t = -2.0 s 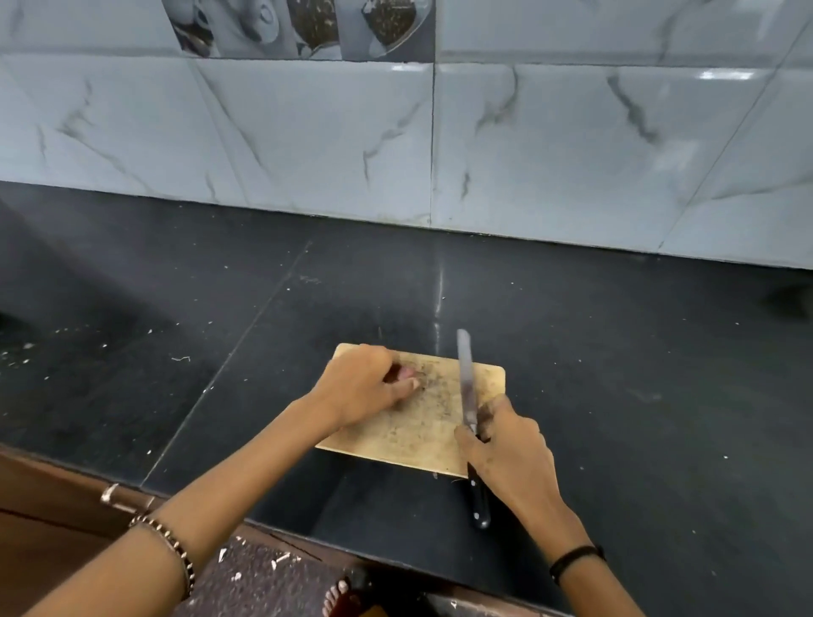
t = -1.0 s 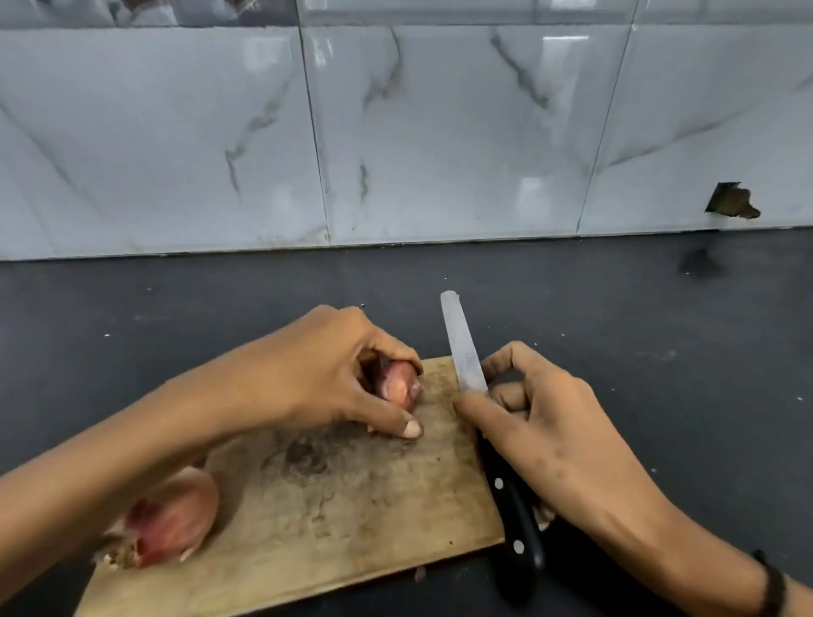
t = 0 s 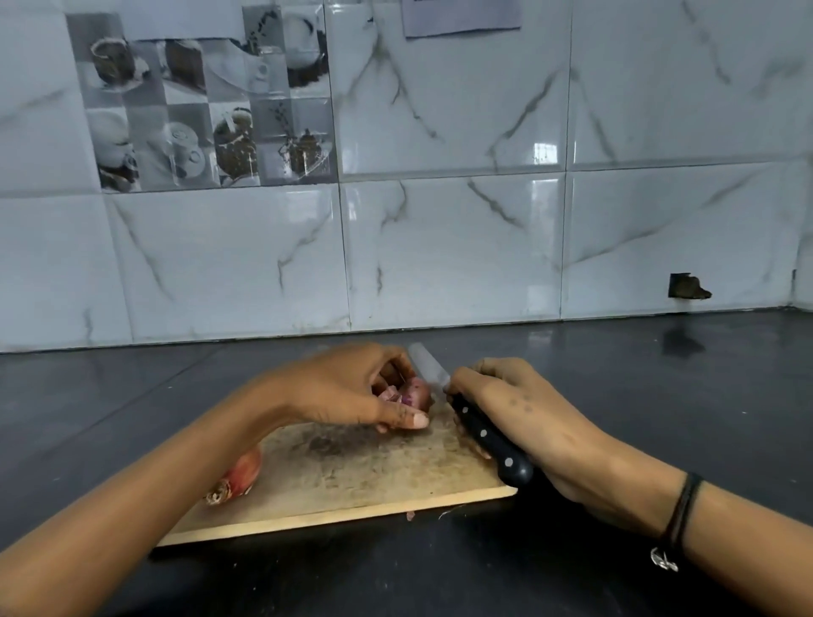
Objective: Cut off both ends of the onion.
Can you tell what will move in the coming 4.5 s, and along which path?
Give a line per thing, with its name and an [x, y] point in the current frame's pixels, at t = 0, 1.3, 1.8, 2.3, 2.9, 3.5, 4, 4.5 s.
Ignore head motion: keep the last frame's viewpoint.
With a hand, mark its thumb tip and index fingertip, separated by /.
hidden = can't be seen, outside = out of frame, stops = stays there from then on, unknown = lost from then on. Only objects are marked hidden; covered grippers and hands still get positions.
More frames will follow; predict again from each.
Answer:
black-handled knife: [462, 405] [470, 405] [483, 422] [484, 426] [475, 419] [484, 444] [520, 469] [498, 452]
left hand: [433, 423]/[423, 394] [439, 411]/[419, 380] [431, 422]/[425, 377] [436, 425]/[425, 380] [433, 417]/[431, 369] [433, 415]/[431, 373] [437, 413]/[428, 376] [431, 423]/[422, 375]
right hand: [446, 376]/[455, 403] [453, 389]/[448, 407] [465, 402]/[460, 425] [464, 402]/[460, 437] [458, 408]/[463, 434] [466, 428]/[481, 449] [489, 442]/[479, 467] [479, 431]/[445, 405]

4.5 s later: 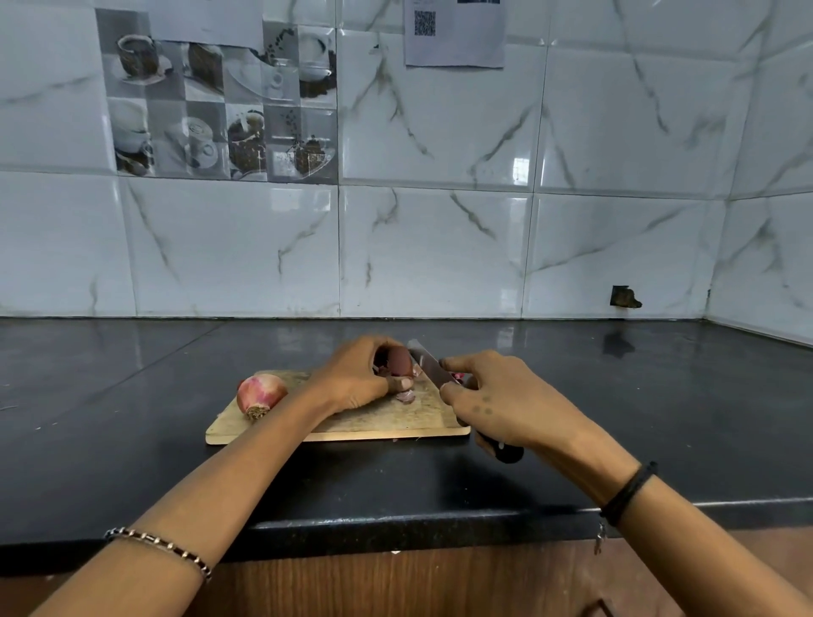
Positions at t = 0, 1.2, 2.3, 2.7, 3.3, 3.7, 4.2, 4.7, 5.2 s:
small red onion: [399, 363] [374, 336] [401, 362] [404, 359] stops
black-handled knife: [459, 397] [452, 416] [456, 397] [444, 397] [438, 391] [435, 389] [436, 397] [440, 413] [455, 423]
left hand: [411, 385]/[406, 350] [393, 331]/[386, 341] [404, 381]/[405, 354] [416, 376]/[408, 353] [413, 366]/[412, 372] [412, 367]/[410, 376] [407, 367]/[406, 374] [403, 367]/[409, 375] [411, 369]/[407, 375]
right hand: [447, 381]/[424, 365] [427, 392]/[416, 377] [448, 377]/[447, 389] [431, 372]/[433, 389] [426, 380]/[431, 383] [424, 382]/[432, 389] [419, 386]/[433, 382] [421, 399]/[414, 383] [442, 416]/[446, 405]

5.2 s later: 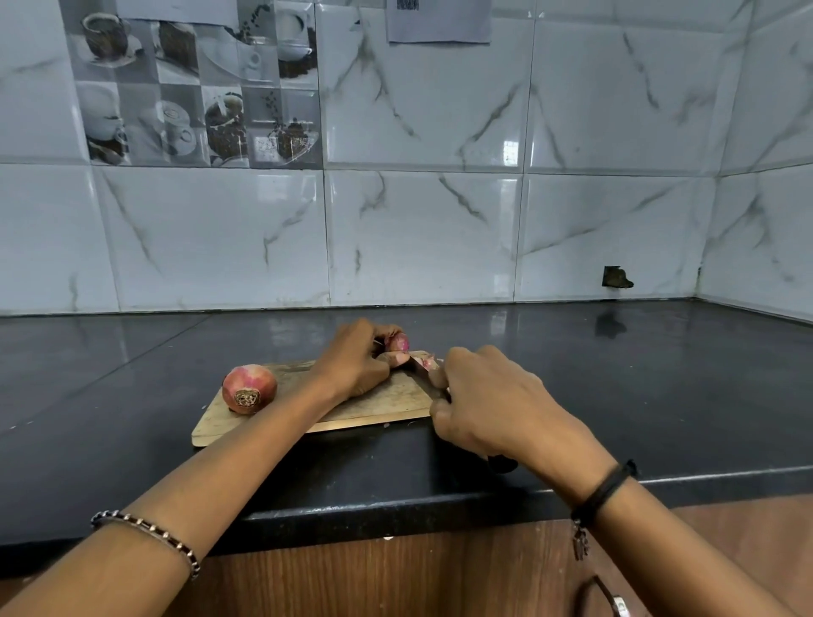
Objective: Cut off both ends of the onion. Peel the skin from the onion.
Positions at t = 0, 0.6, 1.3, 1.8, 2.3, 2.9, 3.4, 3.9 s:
small red onion: [398, 343] [391, 336] [369, 309] [370, 311] [385, 323] [423, 320] [435, 312] [426, 308]
black-handled knife: [448, 407] [483, 381] [414, 409] [462, 384] [395, 407] stops
left hand: [402, 354]/[398, 360] [401, 339]/[400, 338] [386, 305]/[376, 306] [385, 305]/[375, 308] [402, 334]/[382, 310] [435, 343]/[414, 307] [449, 334]/[440, 298] [439, 328]/[430, 301]
right hand: [433, 399]/[438, 388] [467, 373]/[468, 358] [395, 398]/[387, 370] [441, 361]/[445, 361] [372, 377]/[395, 400] [437, 288]/[423, 314] [455, 294]/[441, 306] [440, 296]/[434, 299]

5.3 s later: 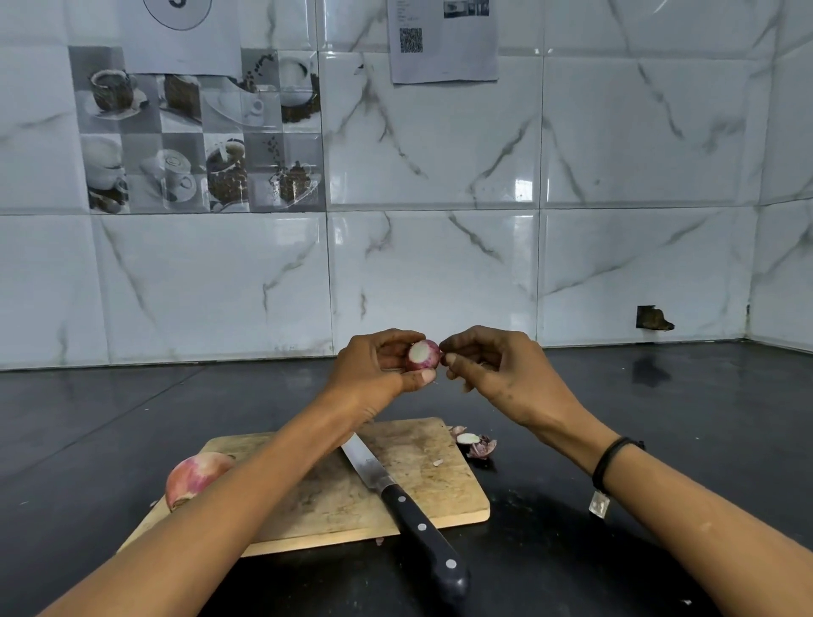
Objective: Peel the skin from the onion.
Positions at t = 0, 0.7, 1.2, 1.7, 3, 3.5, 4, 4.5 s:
small red onion: [424, 355] [424, 342] [428, 340] [432, 343] [428, 351] [421, 353] [425, 353] [441, 366]
left hand: [434, 382]/[426, 343] [413, 323]/[436, 346] [420, 327]/[437, 336] [420, 338]/[437, 331] [426, 335]/[439, 352] [410, 325]/[429, 356] [420, 326]/[437, 355] [440, 332]/[454, 362]
right hand: [449, 356]/[442, 352] [432, 355]/[441, 341] [431, 359]/[434, 341] [430, 361]/[446, 345] [438, 355]/[437, 350] [434, 373]/[434, 368] [453, 381]/[449, 372] [469, 352]/[464, 348]

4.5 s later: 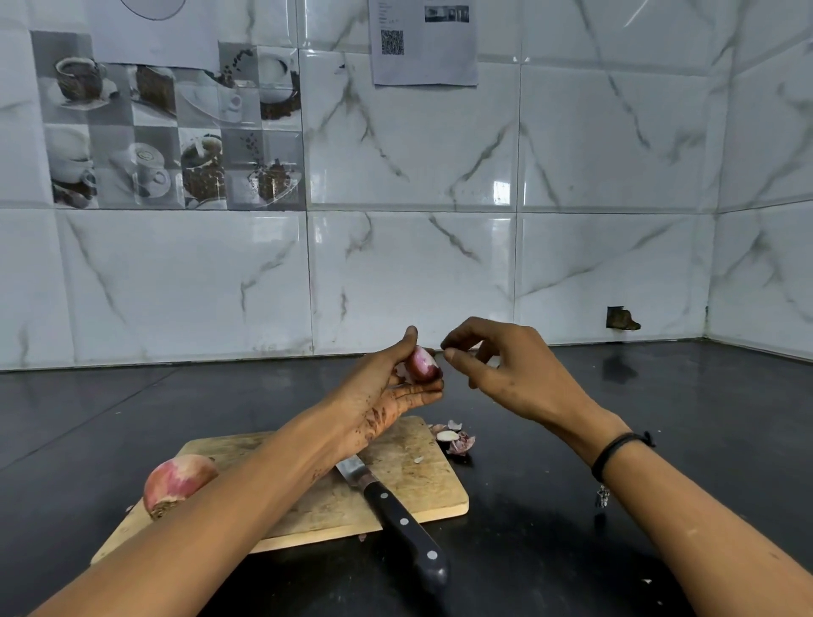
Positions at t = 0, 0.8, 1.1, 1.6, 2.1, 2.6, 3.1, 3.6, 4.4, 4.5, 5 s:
left hand: [421, 332]/[434, 361] [435, 330]/[447, 362] [437, 331]/[445, 367] [428, 326]/[437, 360] [423, 330]/[432, 365] [421, 330]/[432, 370] [423, 337]/[438, 375] [422, 335]/[439, 359] [428, 339]/[446, 359] [431, 340]/[446, 360] [434, 346]/[444, 366]
right hand: [449, 351]/[444, 347] [425, 380]/[440, 360] [424, 383]/[443, 371] [429, 365]/[431, 358] [427, 380]/[429, 376] [432, 389]/[435, 388] [450, 386]/[458, 391] [433, 365]/[442, 349] [435, 368]/[446, 359] [436, 367]/[447, 359] [438, 369]/[440, 361]

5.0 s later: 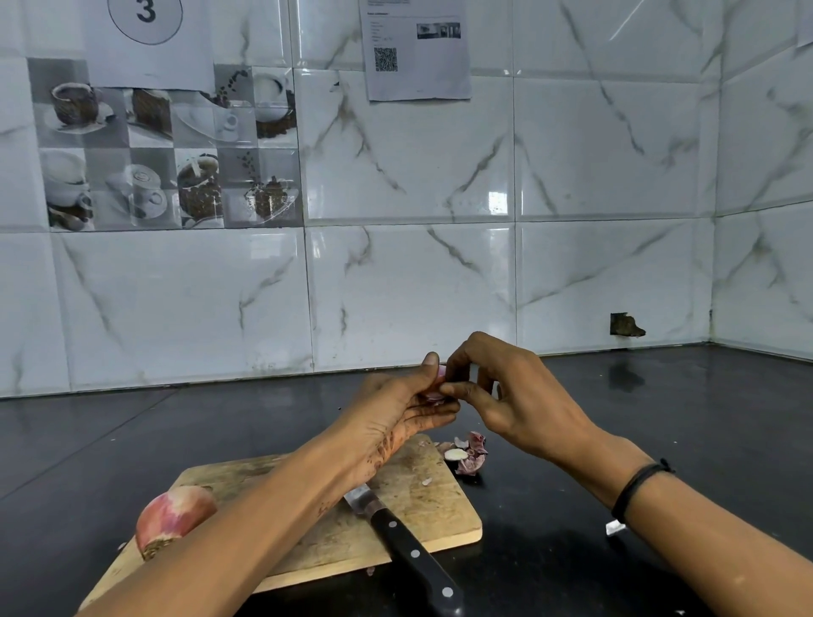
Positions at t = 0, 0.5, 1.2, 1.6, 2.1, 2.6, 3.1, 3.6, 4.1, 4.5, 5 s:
small red onion: [437, 380] [439, 370] [435, 390] [430, 381] [429, 387] [430, 390] [415, 378] [413, 372] [424, 378] [429, 374] [437, 379]
left hand: [439, 362]/[450, 382] [431, 347]/[453, 367] [445, 359]/[452, 387] [436, 350]/[450, 379] [437, 354]/[443, 391] [440, 364]/[447, 397] [414, 353]/[435, 389] [411, 347]/[430, 384] [413, 353]/[440, 387] [428, 332]/[458, 384] [441, 340]/[461, 389]
right hand: [444, 386]/[445, 377] [439, 382]/[452, 350] [445, 397]/[456, 386] [440, 397]/[453, 380] [449, 383]/[435, 376] [434, 406]/[459, 389] [441, 418]/[453, 396] [439, 414]/[460, 413] [422, 398]/[434, 374] [422, 403]/[436, 364] [427, 398]/[445, 378]

